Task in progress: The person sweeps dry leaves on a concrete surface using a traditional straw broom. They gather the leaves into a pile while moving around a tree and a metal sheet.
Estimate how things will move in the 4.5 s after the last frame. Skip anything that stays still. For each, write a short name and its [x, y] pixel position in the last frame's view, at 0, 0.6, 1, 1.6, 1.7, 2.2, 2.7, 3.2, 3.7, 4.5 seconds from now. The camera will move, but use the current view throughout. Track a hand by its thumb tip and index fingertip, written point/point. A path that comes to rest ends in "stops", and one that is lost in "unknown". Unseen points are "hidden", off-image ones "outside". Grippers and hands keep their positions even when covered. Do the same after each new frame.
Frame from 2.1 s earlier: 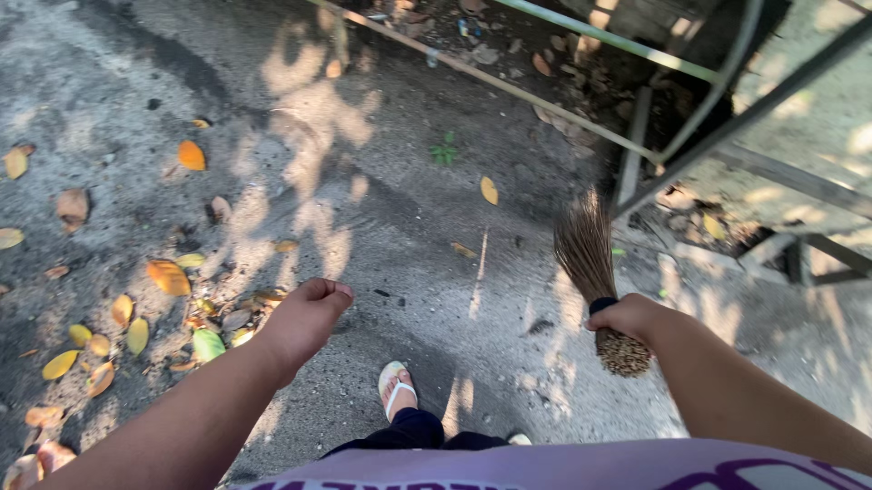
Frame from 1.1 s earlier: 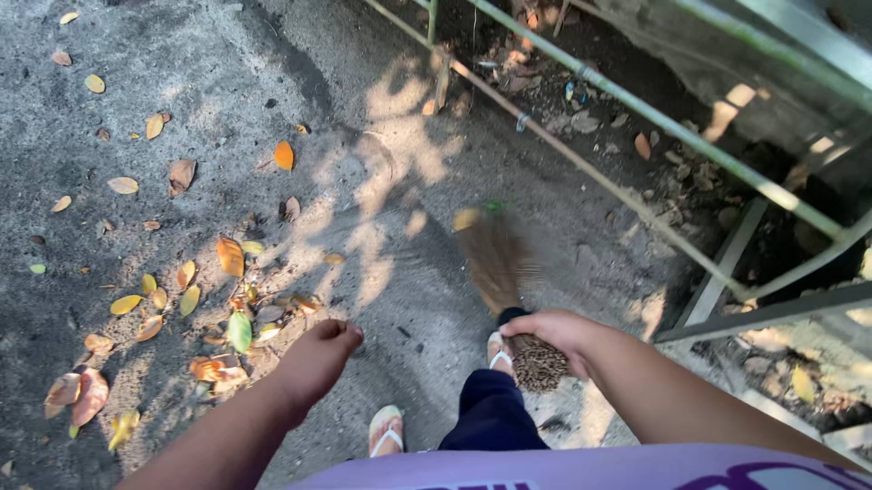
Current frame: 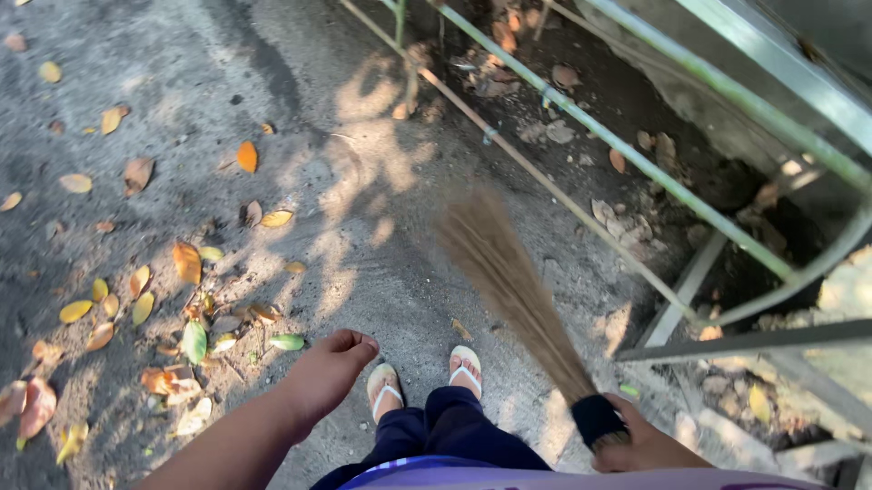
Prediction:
straw broom with black band: [538, 327] [633, 320] [650, 353] [602, 292] [611, 307] [527, 308] [643, 296] [520, 238] [469, 262] [337, 274]
left hand: [374, 345]/[377, 350] [366, 354]/[364, 357] [390, 357]/[390, 360] [377, 367]/[375, 373] [376, 364]/[376, 369] [360, 379]/[364, 384] [355, 374]/[354, 381] [338, 376]/[338, 382] [332, 385]/[335, 392] [255, 381]/[268, 384]
right hand: [598, 453]/[607, 402] [589, 343]/[597, 351] [627, 401]/[648, 396] [622, 371]/[644, 329] [630, 396]/[645, 359] [547, 396]/[560, 350] [609, 291]/[618, 297] [576, 334]/[589, 276] [468, 318]/[480, 295] [345, 285]/[356, 294]

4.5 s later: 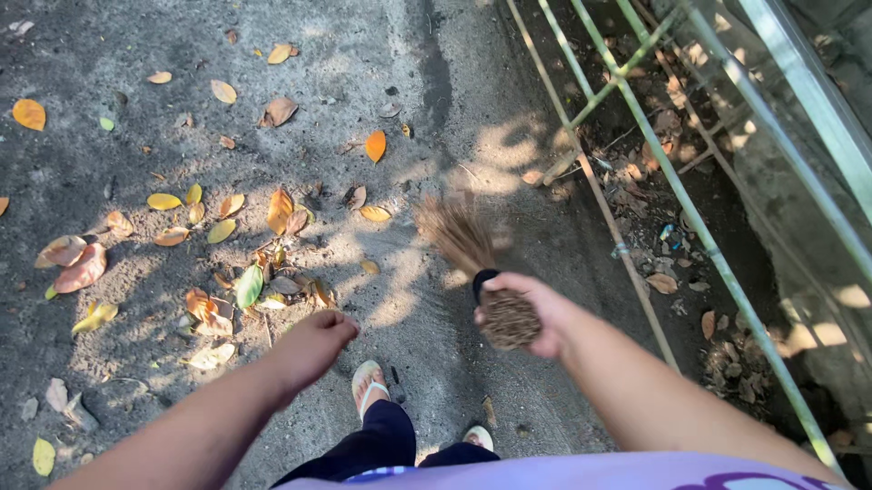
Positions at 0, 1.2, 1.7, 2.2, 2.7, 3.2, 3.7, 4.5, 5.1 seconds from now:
straw broom with black band: [478, 268] [485, 234] [439, 89] [428, 96] [420, 204] [333, 104] [293, 239] [212, 238] [197, 199]
left hand: [353, 326]/[353, 334] [332, 325]/[342, 332] [385, 264]/[389, 280] [399, 239]/[404, 254] [394, 237]/[403, 250] [330, 266]/[338, 277] [302, 276]/[314, 283] [261, 275]/[277, 285] [258, 260]/[272, 271]
right hand: [489, 284]/[480, 295] [466, 232]/[459, 254] [441, 109]/[444, 121] [414, 84]/[416, 101] [430, 184]/[448, 202] [341, 116]/[356, 125] [281, 215]/[298, 223] [198, 218]/[219, 229] [203, 201]/[219, 208]

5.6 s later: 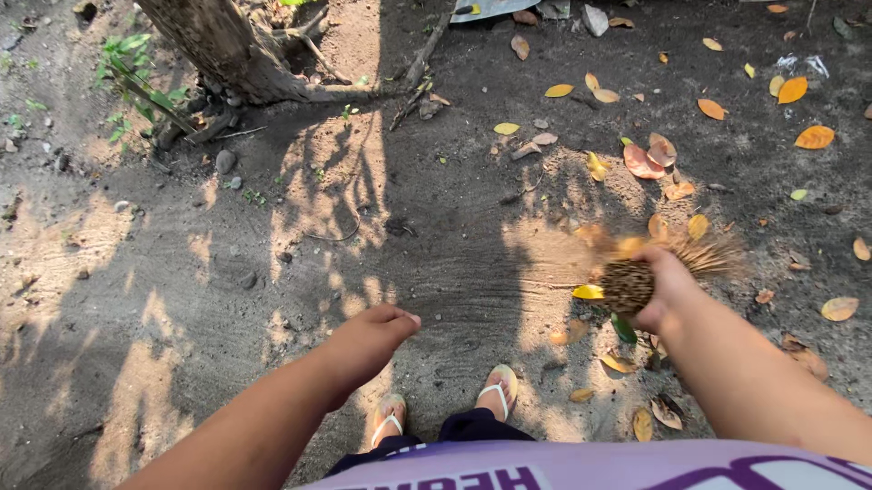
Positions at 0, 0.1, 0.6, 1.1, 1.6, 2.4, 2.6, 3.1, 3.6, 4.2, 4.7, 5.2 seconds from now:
straw broom with black band: [657, 269] [679, 264] [511, 234] [547, 173] [518, 112] [527, 18] outside outside outside outside outside outside
left hand: [417, 324]/[416, 327] [417, 319]/[417, 323] [421, 266]/[418, 274] [409, 213]/[409, 224] [408, 147]/[407, 164] [432, 22]/[433, 61] outside/[439, 40] outside outside outside outside outside
right hand: [628, 251]/[619, 257] [613, 260]/[622, 269] [547, 232]/[523, 243] [509, 183]/[507, 192] [537, 108]/[524, 121] [539, 18]/[530, 34] outside outside outside outside outside outside

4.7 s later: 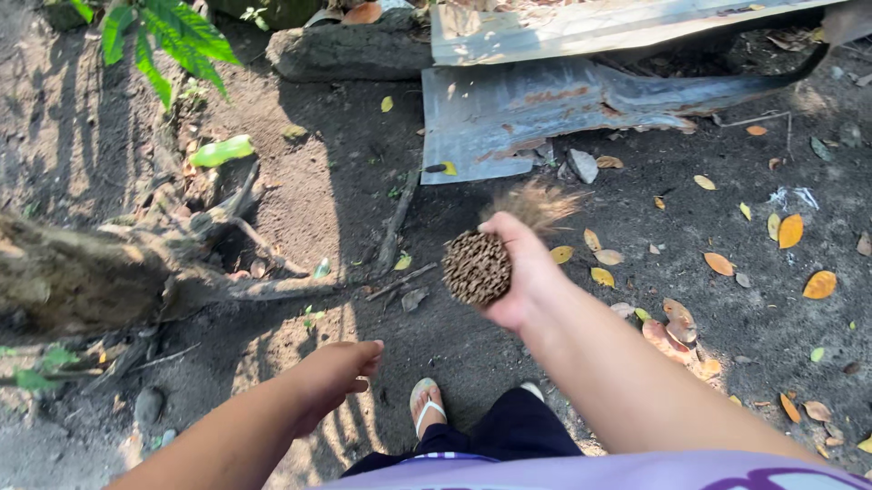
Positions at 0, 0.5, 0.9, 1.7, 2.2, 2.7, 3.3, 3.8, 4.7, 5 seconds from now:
straw broom with black band: [504, 242] [569, 173] [516, 167] [533, 235] [537, 187] [515, 143] [573, 234] [551, 411] [552, 481] [525, 458]
left hand: [382, 345]/[380, 367] [393, 254]/[390, 276] [421, 199]/[415, 225] [450, 182]/[440, 205] [436, 158]/[425, 176] [411, 154]/[403, 171] [427, 173]/[416, 189] [435, 293]/[421, 302] [460, 300]/[444, 313] [501, 304]/[483, 313]
right hand: [489, 223]/[475, 233] [599, 161]/[579, 168] [549, 157]/[529, 169] [553, 234]/[535, 243] [558, 200]/[535, 207] [509, 144]/[500, 154] [547, 247]/[539, 254] [528, 414]/[532, 431] outside [509, 468]/[487, 474]

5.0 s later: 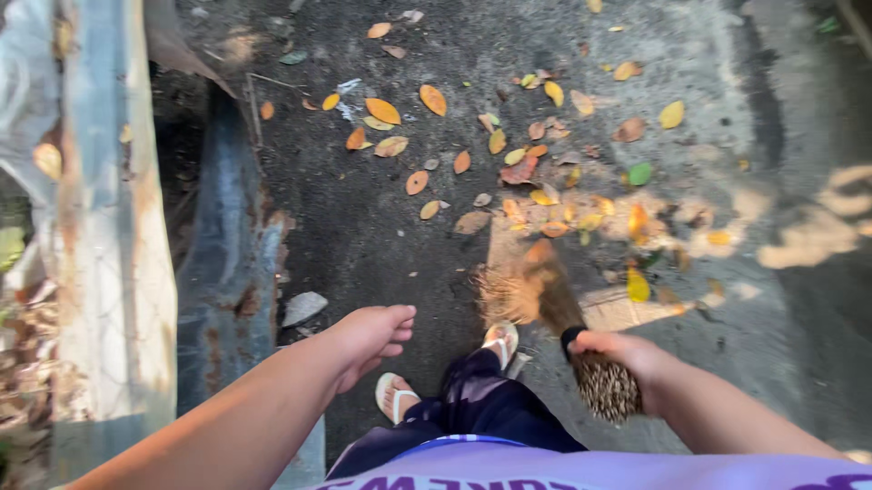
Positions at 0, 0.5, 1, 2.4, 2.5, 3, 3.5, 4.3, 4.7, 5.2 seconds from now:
straw broom with black band: [561, 320] [642, 290] [567, 264] [610, 336] [601, 323] [612, 232] [653, 308] [721, 343] [701, 269] [733, 317]
left hand: [409, 312]/[412, 329] [444, 249]/[436, 267] [500, 261]/[492, 284] [482, 129]/[468, 157] [481, 128]/[467, 156] [507, 123]/[489, 150] [566, 142]/[545, 164] [650, 158]/[625, 179] [654, 144]/[626, 168] [675, 114]/[652, 137]
right hand: [573, 341]/[571, 357] [649, 360]/[646, 351] [573, 277]/[560, 289] [578, 329]/[562, 346] [574, 307]/[559, 317] [609, 264]/[605, 273] [621, 307]/[613, 320] [682, 337]/[678, 348] [712, 326]/[700, 317] [707, 314]/[699, 330]

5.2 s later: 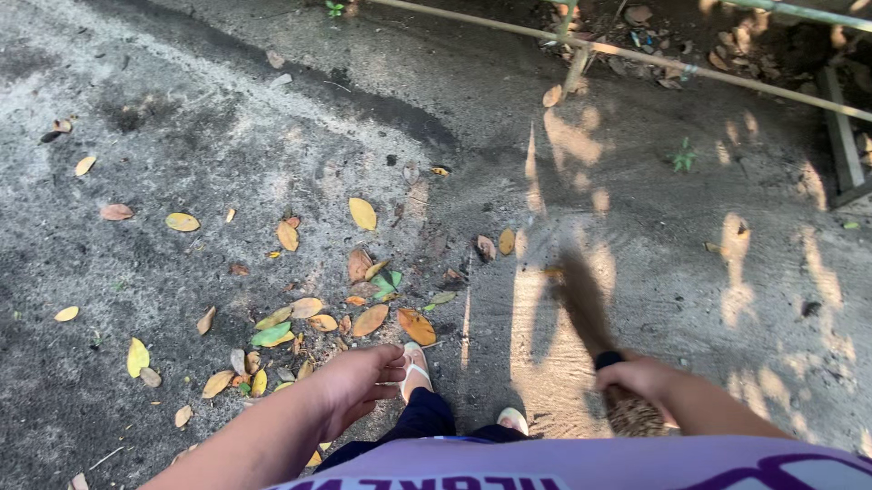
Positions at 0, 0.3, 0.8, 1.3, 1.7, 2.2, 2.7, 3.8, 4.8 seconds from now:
straw broom with black band: [599, 343] [494, 312] [497, 295] [605, 250] [715, 247] [586, 175] [606, 110] [524, 62] [351, 141]
left hand: [396, 353]/[406, 368] [380, 332]/[388, 349] [394, 290]/[401, 310] [452, 251]/[456, 273] [519, 232]/[521, 254] [503, 220]/[509, 239] [448, 196]/[455, 213] [482, 155]/[493, 165] [333, 223]/[349, 224]
right hand: [597, 383]/[599, 368] [550, 379]/[540, 324] [514, 352]/[523, 314] [670, 319]/[648, 286] [700, 276]/[699, 271] [666, 210]/[628, 176] [613, 132]/[615, 143] [553, 66]/[561, 87] [326, 132]/[333, 146]

